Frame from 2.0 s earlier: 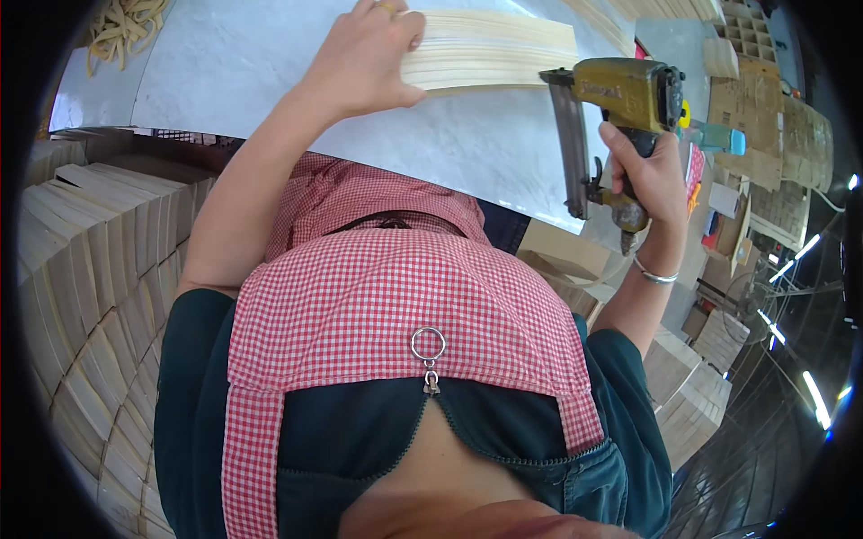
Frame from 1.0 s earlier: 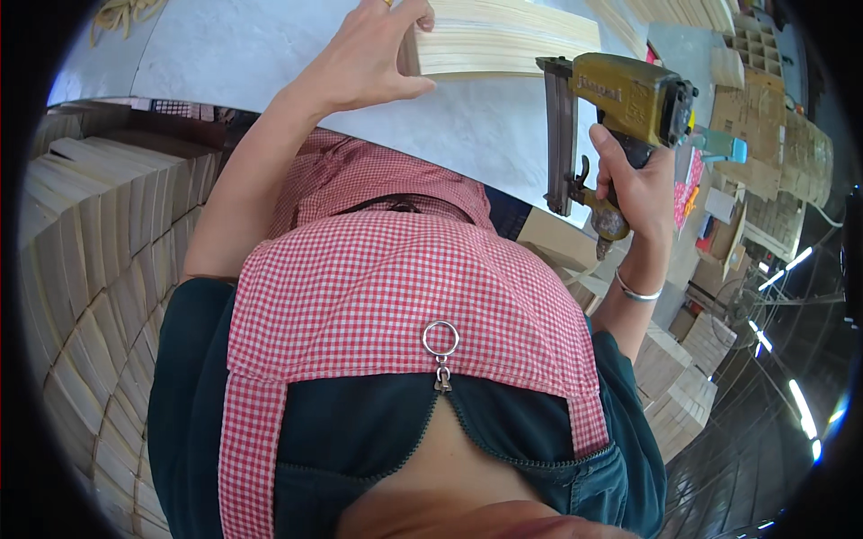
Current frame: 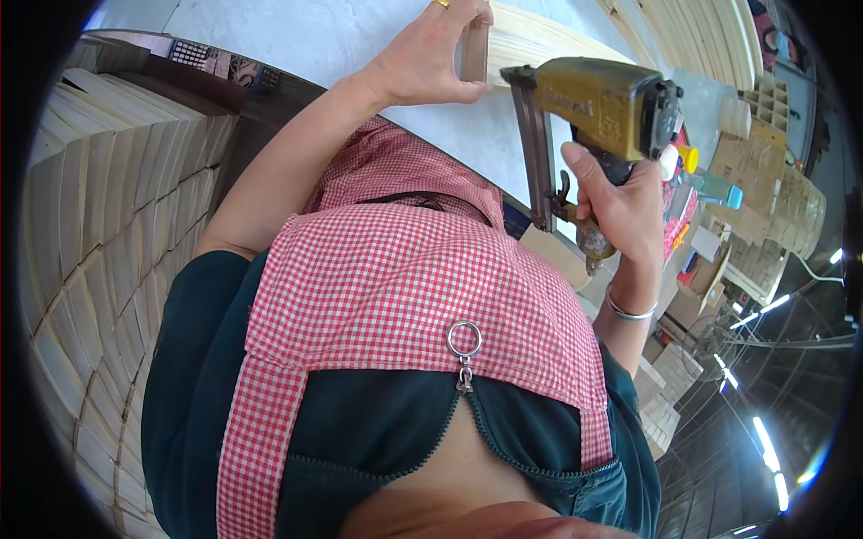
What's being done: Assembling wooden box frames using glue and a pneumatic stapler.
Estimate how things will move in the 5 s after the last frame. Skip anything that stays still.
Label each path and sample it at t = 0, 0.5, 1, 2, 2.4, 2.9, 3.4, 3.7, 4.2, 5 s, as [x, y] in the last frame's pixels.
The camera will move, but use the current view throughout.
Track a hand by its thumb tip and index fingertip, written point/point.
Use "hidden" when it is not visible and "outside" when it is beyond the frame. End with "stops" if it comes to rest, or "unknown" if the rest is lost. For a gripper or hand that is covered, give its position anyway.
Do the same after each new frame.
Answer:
yellow pneumatic stapler: [593, 137] [588, 94] [610, 43] [679, 92] [678, 89] [694, 118] [637, 213] [631, 207] [639, 234] [639, 234]
wooden box with bottom panel: [533, 47] [518, 44] [522, 54] [552, 62] [548, 63] [545, 61] outside outside hidden hidden
left hand: [484, 87]/[488, 28] [489, 83]/[483, 16] [483, 69]/[454, 27] [539, 86]/[550, 52] [534, 84]/[545, 55] [534, 84]/[549, 54] outside [406, 57]/[421, 27] [359, 46]/[399, 7] unknown
right hand: [564, 149]/[574, 144] [557, 112]/[569, 120] [581, 63]/[598, 85] [645, 85]/[654, 115] [639, 83]/[648, 106] [662, 101]/[664, 131] [619, 227]/[637, 220] [630, 204]/[644, 206] [511, 115]/[523, 98] [512, 96]/[520, 81]

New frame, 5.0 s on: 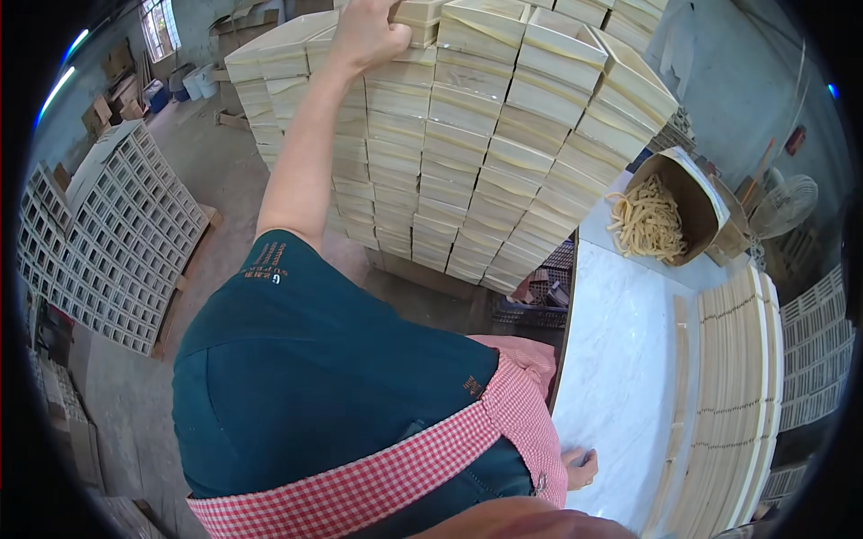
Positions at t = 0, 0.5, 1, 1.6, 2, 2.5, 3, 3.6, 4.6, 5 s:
wooden box with bottom panel: [411, 16] [399, 28] hidden hidden hidden hidden hidden hidden hidden hidden
foldable grooved wooden strip: [677, 411] [677, 411] [677, 411] [665, 419] [657, 441] [644, 474] [664, 433] [674, 432] [693, 437] [659, 443]
left hand: [389, 27]/[396, 9] [378, 35]/[379, 26] [468, 50]/[463, 22] [599, 355]/[626, 361] [659, 319]/[687, 322] [655, 314]/[670, 318] [661, 292]/[672, 284] [649, 274]/[659, 269] [648, 299]/[657, 294] [631, 335]/[628, 327]
right hand: [581, 454]/[592, 453] [578, 458]/[589, 457] [592, 463]/[612, 464] [648, 518]/[657, 513] outside outside outside outside [638, 522]/[635, 531] [611, 506]/[616, 507]

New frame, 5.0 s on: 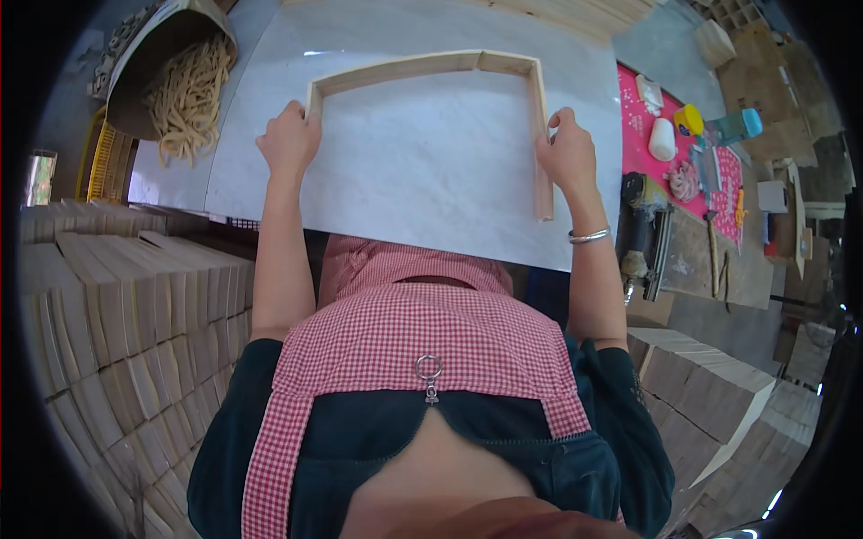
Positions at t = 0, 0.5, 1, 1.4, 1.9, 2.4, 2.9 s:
foldable grooved wooden strip: [472, 61] [480, 62] [449, 109] [450, 111] [442, 111] [426, 113] [403, 133]
left hand: [309, 119]/[301, 121] [344, 107]/[337, 93] [374, 109]/[374, 93] [377, 129]/[365, 96] [390, 157]/[374, 98] [397, 163]/[391, 143] [383, 186]/[370, 124]
right hand: [552, 136]/[554, 128] [476, 163]/[471, 150] [426, 146]/[434, 135] [427, 145]/[435, 135] [391, 163]/[375, 150] [224, 123]/[218, 120] [262, 49]/[268, 48]

